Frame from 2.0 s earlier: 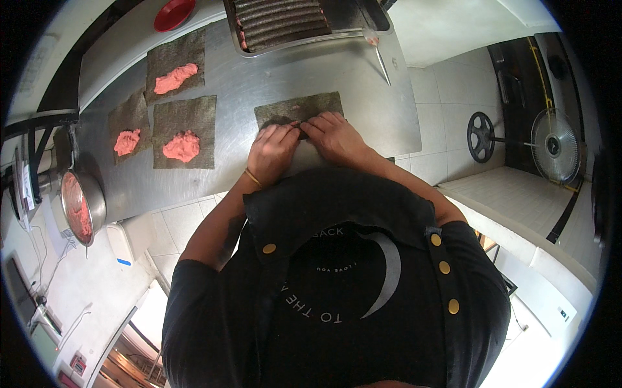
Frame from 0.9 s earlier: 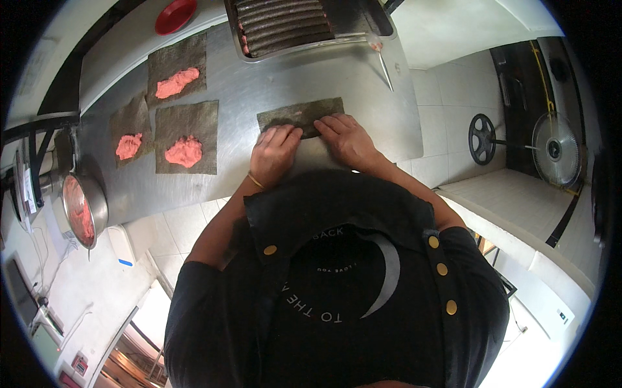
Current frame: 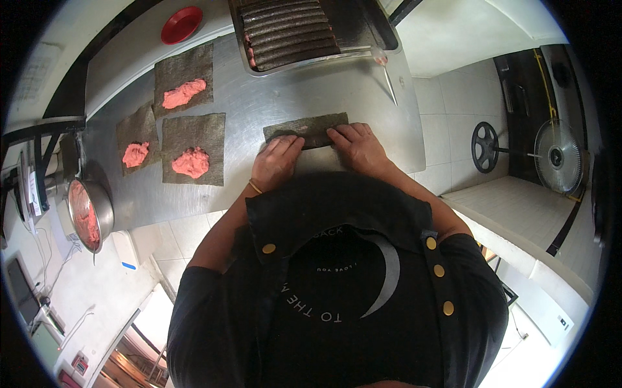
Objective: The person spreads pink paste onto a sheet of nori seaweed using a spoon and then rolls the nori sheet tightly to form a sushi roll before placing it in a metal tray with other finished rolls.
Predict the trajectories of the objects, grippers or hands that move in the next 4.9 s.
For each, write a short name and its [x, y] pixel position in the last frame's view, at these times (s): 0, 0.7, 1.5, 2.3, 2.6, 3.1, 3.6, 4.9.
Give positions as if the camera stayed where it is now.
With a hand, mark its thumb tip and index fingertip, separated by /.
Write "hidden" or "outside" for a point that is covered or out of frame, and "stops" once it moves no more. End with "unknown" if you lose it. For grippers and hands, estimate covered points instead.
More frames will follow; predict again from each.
nori roll with pink filling: [306, 133] [307, 130] [286, 134] [282, 137] [278, 138] [277, 138] [280, 134] [280, 125]
left hand: [296, 152]/[301, 140] [299, 146]/[300, 131] [279, 154]/[279, 136] [282, 158]/[264, 135] [270, 166]/[235, 140] [270, 164]/[238, 138] [267, 162]/[236, 139] [276, 137]/[270, 123]
right hand: [340, 148]/[330, 131] [327, 143]/[318, 128] [207, 57]/[204, 28] [190, 11]/[191, 20] [253, 138]/[255, 132] [295, 140]/[301, 115] [267, 159]/[267, 133] [290, 129]/[282, 117]

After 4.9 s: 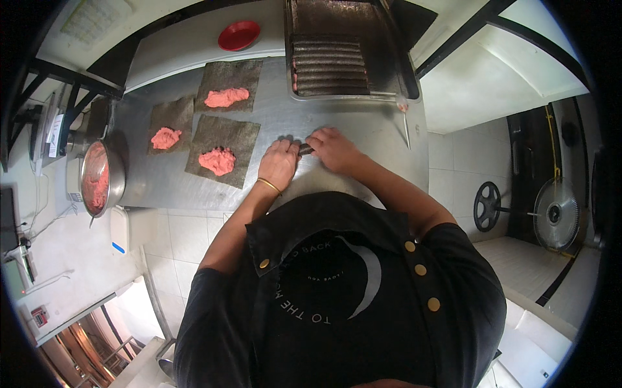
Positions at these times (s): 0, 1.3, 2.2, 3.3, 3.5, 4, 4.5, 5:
nori roll with pink filling: [304, 148] [347, 173] [318, 180] [308, 186] [311, 185] [306, 186] [288, 210] [291, 214]
left hand: [299, 159]/[296, 145] [357, 179]/[359, 163] [295, 199]/[292, 181] [339, 182]/[338, 166] [339, 183]/[339, 166] [300, 196]/[299, 181] [261, 220]/[273, 217] [286, 230]/[278, 222]
right hand: [313, 154]/[307, 142] [372, 179]/[368, 163] [347, 178]/[341, 158] [343, 201]/[344, 170] [349, 193]/[345, 161] [321, 188]/[315, 177] [305, 207]/[300, 199] [310, 204]/[296, 198]

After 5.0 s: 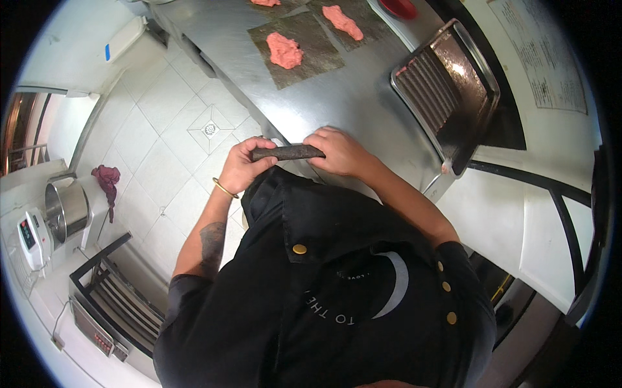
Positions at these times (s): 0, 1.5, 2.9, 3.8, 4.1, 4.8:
nori roll with pink filling: [291, 152] [444, 66] [452, 79] hidden hidden hidden
nori sheet with pink paste: [294, 48] [294, 48] [294, 48] [294, 48] [299, 54] [360, 155]
left hand: [275, 160]/[275, 148] [437, 58]/[439, 58] [447, 88]/[457, 77] [322, 32]/[325, 24] [243, 43]/[250, 35] [309, 146]/[320, 138]
right hand: [314, 161]/[307, 144] [451, 77]/[452, 73] [466, 79]/[466, 73] [398, 108]/[414, 81] [293, 105]/[308, 81] [391, 185]/[404, 176]

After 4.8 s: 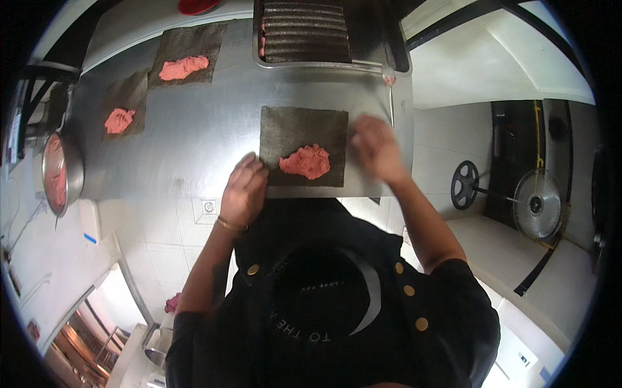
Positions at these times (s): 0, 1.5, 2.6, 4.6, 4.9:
nori sheet with pink paste: [304, 147] [304, 147] [284, 154] [290, 140] [289, 139]
metal spoon: [391, 95] [341, 151] [350, 148] [330, 146] [319, 176]
left hand: [263, 181]/[263, 168] [262, 177]/[277, 131] [274, 191]/[263, 149] [275, 165]/[289, 104] [277, 165]/[286, 103]
right hand: [357, 139]/[360, 120] [369, 141]/[351, 142] [367, 159]/[352, 146] [345, 146]/[336, 143] [339, 172]/[326, 168]

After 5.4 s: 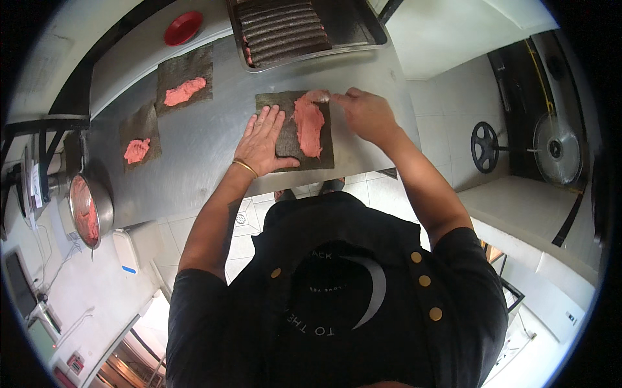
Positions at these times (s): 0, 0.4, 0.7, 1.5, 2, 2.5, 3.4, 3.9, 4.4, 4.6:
nori sheet with pink paste: [295, 130] [287, 127] [287, 127] [286, 127] [288, 126] [292, 125] [291, 128] [281, 125] stops
metal spoon: [330, 96] [334, 134] [332, 124] [322, 131] [337, 108] [343, 93] [330, 101] [322, 125] [331, 116] [330, 110]
left hand: [294, 164]/[281, 111] [290, 186]/[287, 165] [305, 197]/[302, 169] [294, 186]/[301, 170] [295, 189]/[303, 172] [280, 113]/[284, 92] [279, 119]/[281, 95] [320, 186]/[321, 162] [312, 188]/[319, 159] [309, 183]/[319, 158]
right hand: [348, 110]/[333, 100] [363, 142]/[348, 132] [355, 132]/[341, 123] [342, 145]/[331, 128] [348, 127]/[339, 110] [352, 99]/[349, 97] [354, 106]/[339, 99] [343, 129]/[329, 122] [354, 121]/[338, 112] [349, 127]/[336, 114]

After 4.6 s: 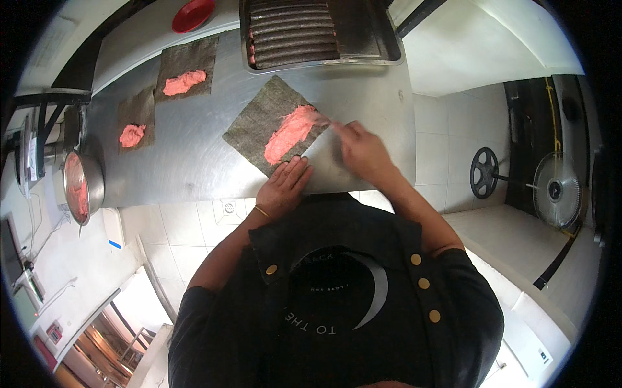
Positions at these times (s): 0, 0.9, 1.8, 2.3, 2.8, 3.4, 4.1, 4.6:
nori sheet with pink paste: [277, 127] [280, 127] [279, 127] [281, 127] [279, 129] [276, 143] [277, 143] hidden
metal spoon: [328, 121] [333, 111] [319, 118] [337, 104] [348, 108] [302, 109] [300, 142] [306, 150]
left hand: [298, 191]/[310, 168] [307, 192]/[314, 167] [303, 190]/[312, 168] [306, 193]/[314, 167] [260, 130]/[269, 109] [266, 151]/[259, 121] [262, 137]/[259, 110] unknown
right hand: [345, 142]/[334, 127] [348, 120]/[348, 117] [333, 132]/[323, 120] [344, 122]/[341, 112] [345, 117]/[345, 113] [313, 108]/[311, 106] [315, 144]/[311, 142] [323, 153]/[317, 151]

